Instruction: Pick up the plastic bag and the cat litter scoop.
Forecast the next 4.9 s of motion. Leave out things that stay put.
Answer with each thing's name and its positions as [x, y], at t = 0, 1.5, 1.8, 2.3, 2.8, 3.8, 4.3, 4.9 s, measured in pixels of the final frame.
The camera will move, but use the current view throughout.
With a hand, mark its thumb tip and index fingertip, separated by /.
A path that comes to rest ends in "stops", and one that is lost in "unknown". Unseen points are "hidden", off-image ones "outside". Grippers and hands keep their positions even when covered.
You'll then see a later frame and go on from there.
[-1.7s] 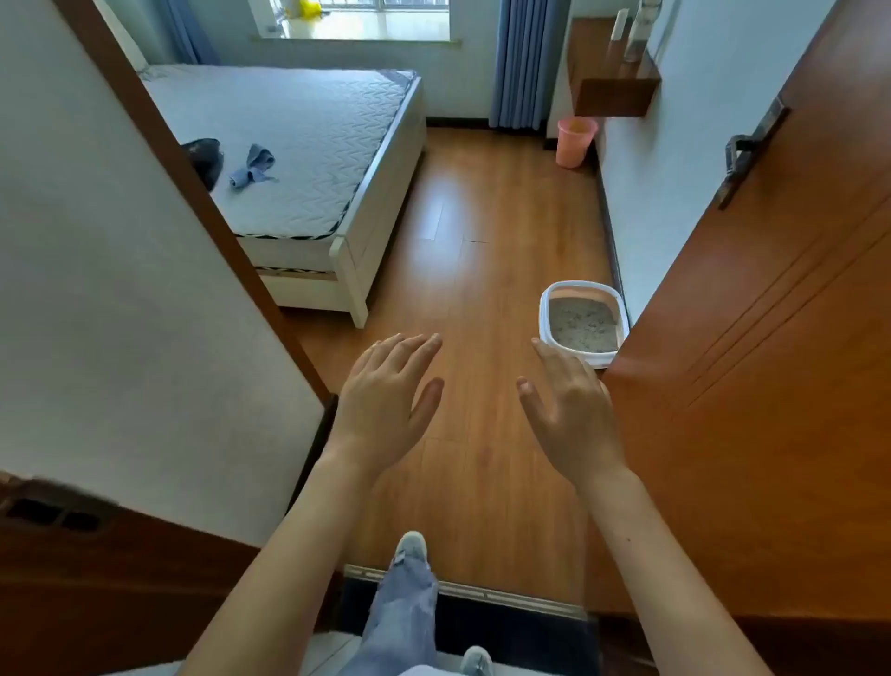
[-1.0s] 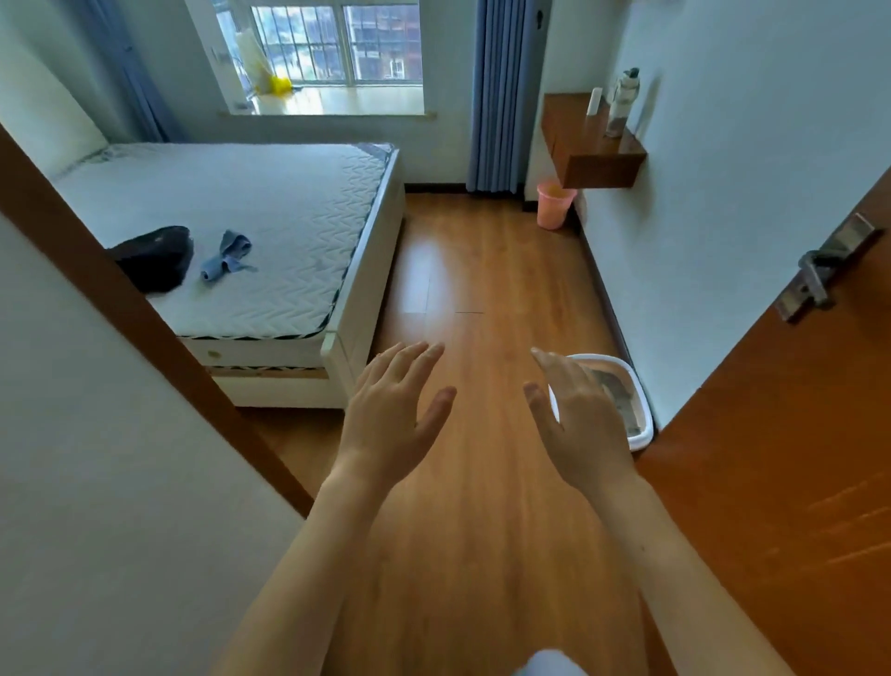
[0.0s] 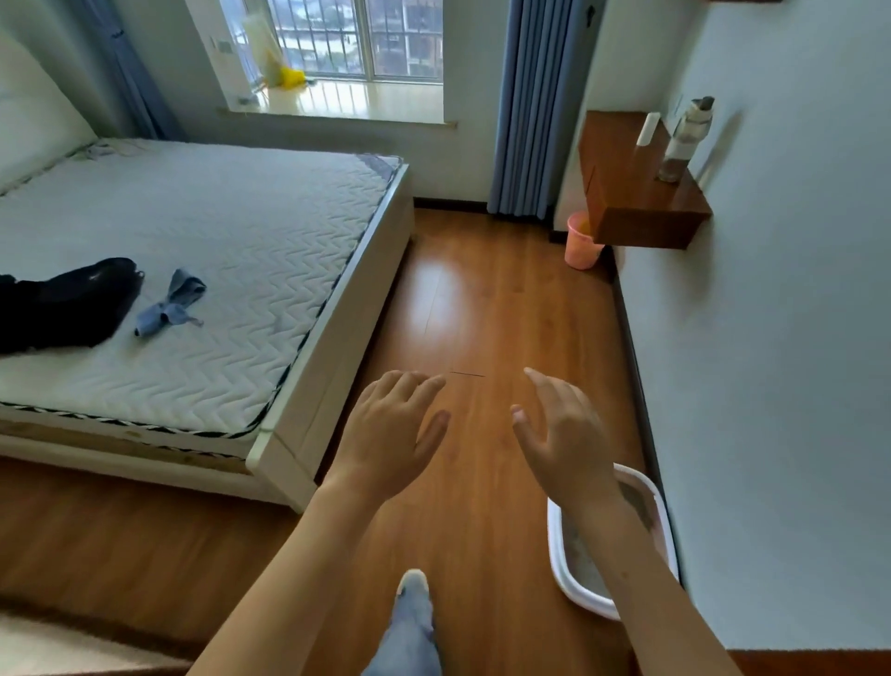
left hand: [445, 408]/[440, 383] [474, 86]/[471, 86] [453, 60]/[452, 59] [450, 36]/[448, 36] [439, 20]/[433, 23] [391, 10]/[386, 13] [372, 6]/[368, 9] [331, 6]/[329, 8]
right hand: [515, 405]/[526, 372] [505, 94]/[504, 86] [480, 71]/[479, 63] [472, 38]/[472, 35] [455, 23]/[452, 21] [399, 11]/[397, 8] [381, 8]/[379, 6] [341, 2]/[342, 2]

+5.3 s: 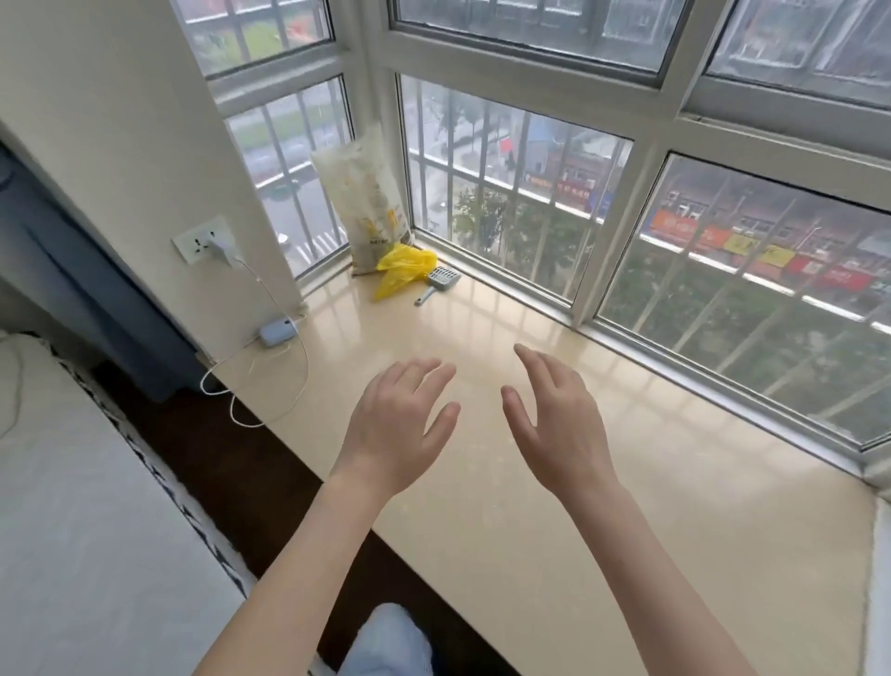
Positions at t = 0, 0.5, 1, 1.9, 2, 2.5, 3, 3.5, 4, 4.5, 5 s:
yellow plastic bag: [404, 266] [404, 266] [404, 266] [404, 266] [404, 266] [404, 266] [404, 266] [412, 265] [417, 251] [399, 203] [360, 201]
light blue litter scoop: [440, 280] [440, 280] [440, 280] [440, 280] [440, 280] [440, 280] [439, 278] [438, 276] [445, 265] [461, 215] [429, 232]
left hand: [451, 400]/[448, 372] [345, 290]/[357, 279] [336, 259]/[350, 250] [335, 207]/[350, 205] [352, 213]/[365, 209] [409, 249]/[418, 242] [413, 269]/[419, 266] [409, 286]/[418, 257] [408, 248]/[413, 235] [389, 195]/[391, 182] [344, 189]/[359, 177]
right hand: [508, 388]/[519, 349] [388, 282]/[415, 264] [369, 247]/[395, 235] [346, 207]/[372, 208] [359, 210]/[384, 212] [418, 264]/[433, 261] [427, 288]/[436, 292] [433, 285]/[438, 290] [433, 277]/[427, 275] [436, 233]/[433, 230] [395, 248]/[390, 244]

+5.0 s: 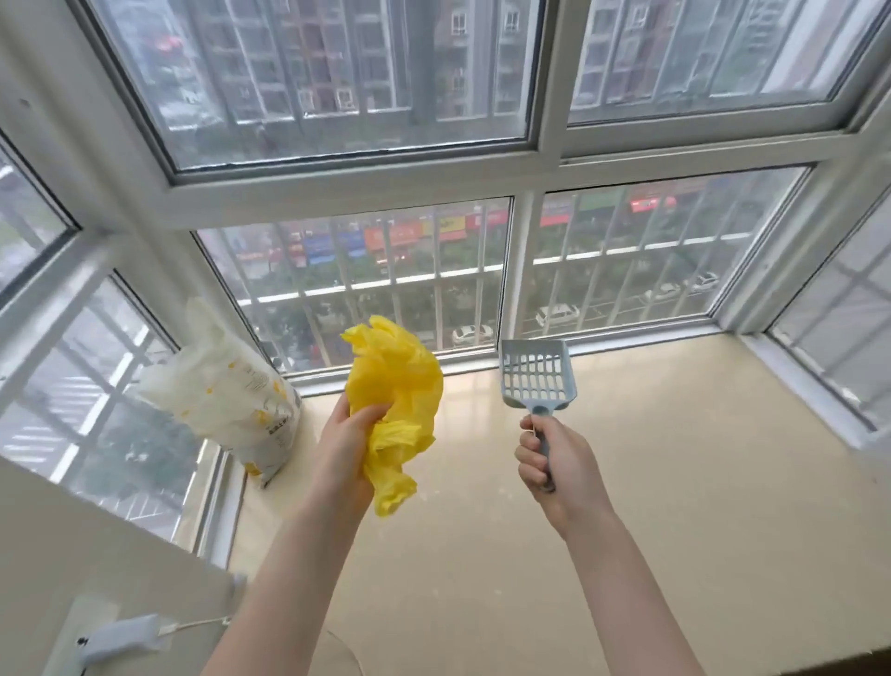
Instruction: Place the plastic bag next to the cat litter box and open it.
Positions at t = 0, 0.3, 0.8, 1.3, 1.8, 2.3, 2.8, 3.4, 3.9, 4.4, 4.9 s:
yellow plastic bag: [394, 404] [446, 428] [632, 523] outside outside outside outside hidden hidden hidden hidden
light blue litter scoop: [537, 382] [600, 432] [878, 641] outside outside outside hidden hidden hidden hidden hidden
left hand: [392, 407]/[387, 378] [437, 442]/[444, 405] [625, 535]/[640, 495] outside outside outside outside unknown
right hand: [527, 426]/[525, 427] [581, 481]/[577, 481] outside outside outside outside unknown

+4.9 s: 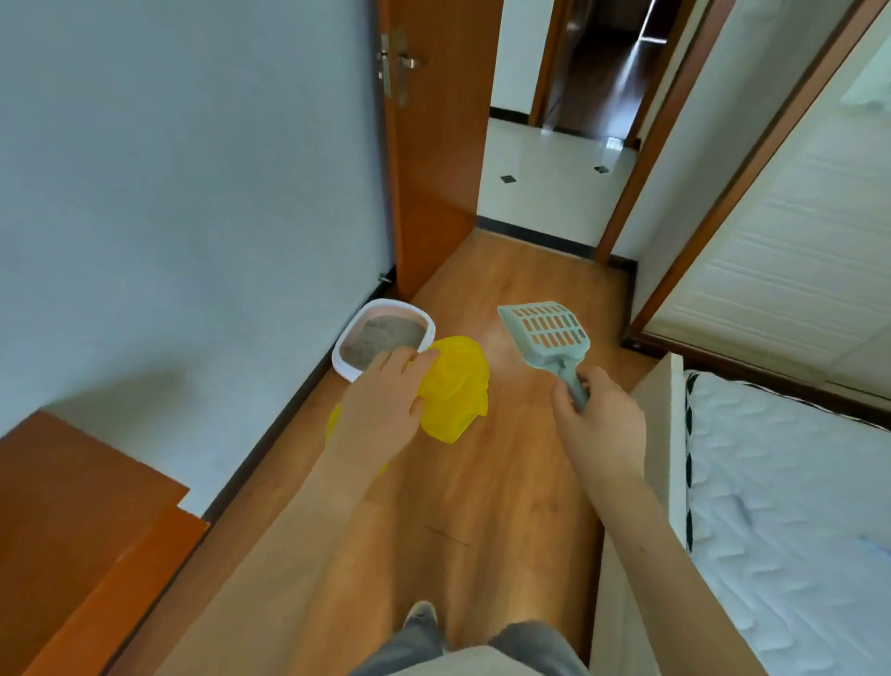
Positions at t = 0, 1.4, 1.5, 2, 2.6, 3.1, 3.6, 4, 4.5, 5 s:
yellow plastic bag: [448, 390] [382, 202] [372, 200] [367, 270] [354, 337] [352, 354] [334, 382] [331, 379] [331, 415] [328, 416]
light blue litter scoop: [547, 340] [421, 152] [413, 154] [390, 235] [375, 314] [368, 335] stops
left hand: [412, 401]/[432, 356] [377, 217]/[362, 193] [367, 215]/[349, 192] [363, 282]/[347, 268] [349, 345]/[338, 333] [347, 359]/[339, 349] [330, 388]/[320, 383] [327, 389]/[316, 381] [330, 414]/[319, 425] [352, 362]/[341, 357]
right hand: [560, 380]/[567, 386] [436, 161]/[443, 165] [429, 162]/[436, 167] [404, 239]/[410, 240] [384, 314]/[388, 314] [378, 334]/[384, 334] stops

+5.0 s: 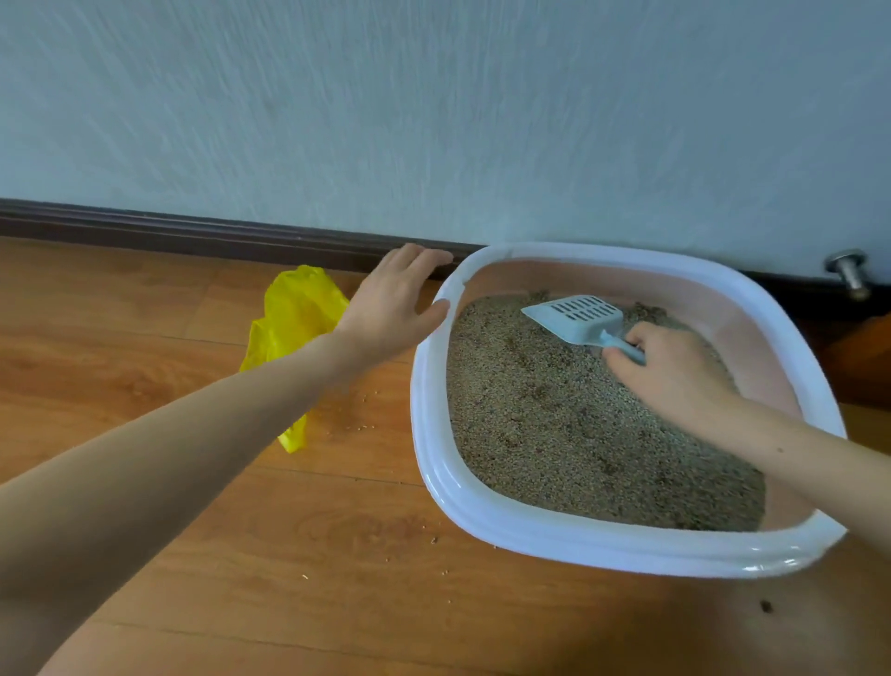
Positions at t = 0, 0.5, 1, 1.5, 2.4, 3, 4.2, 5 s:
light blue litter scoop: [581, 322] [544, 323] [568, 372] [578, 389] [637, 306] [695, 362] [580, 306] [554, 281]
left hand: [445, 299]/[447, 255] [485, 339]/[507, 324] [484, 340]/[504, 329] [491, 350]/[515, 339] [494, 340]/[511, 336] [493, 346]/[511, 339] stops
right hand: [609, 348]/[619, 364] [574, 327]/[551, 304] [611, 348]/[575, 354] [622, 389]/[575, 381] [681, 320]/[674, 331] [695, 347]/[697, 360] [601, 289]/[609, 296] [583, 280]/[587, 287]

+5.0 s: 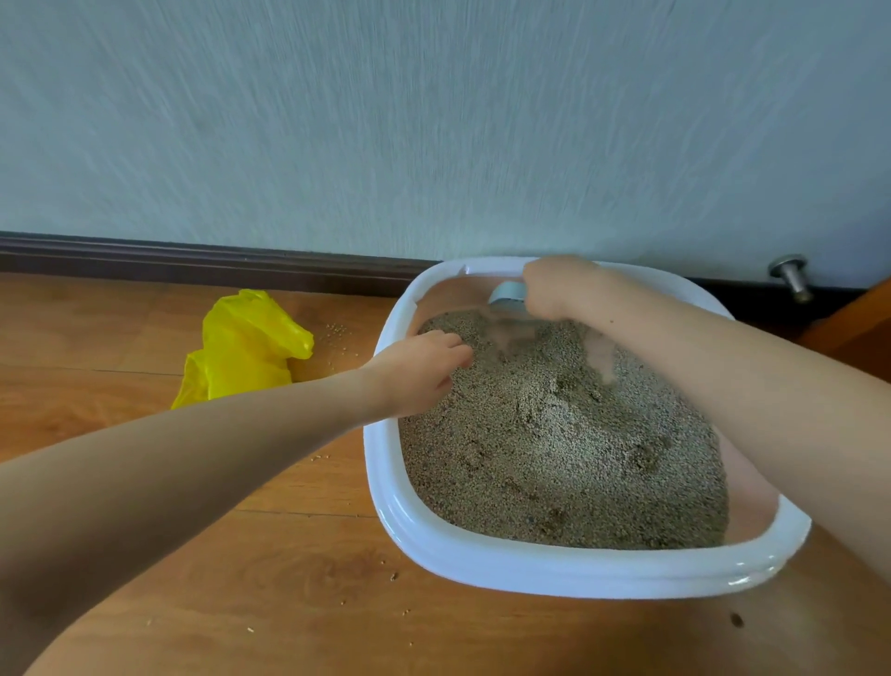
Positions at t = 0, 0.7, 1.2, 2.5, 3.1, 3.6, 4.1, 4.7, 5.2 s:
light blue litter scoop: [508, 295] [639, 302] [624, 302] [551, 392] [668, 435] [542, 420] [558, 423] [510, 403] [558, 488]
left hand: [444, 370]/[467, 359] [451, 365]/[471, 360] [447, 365]/[466, 360] [444, 368]/[463, 360] [446, 369]/[469, 359] [442, 367]/[464, 361] [434, 356]/[464, 352] [422, 355]/[460, 347] [435, 354]/[465, 348]
right hand: [537, 293]/[540, 301] [661, 282]/[671, 287] [642, 293]/[646, 297] [587, 379]/[558, 376] [690, 412]/[651, 409] [579, 400]/[548, 406] [577, 398]/[580, 401] [529, 372]/[542, 378] [585, 444]/[569, 457]

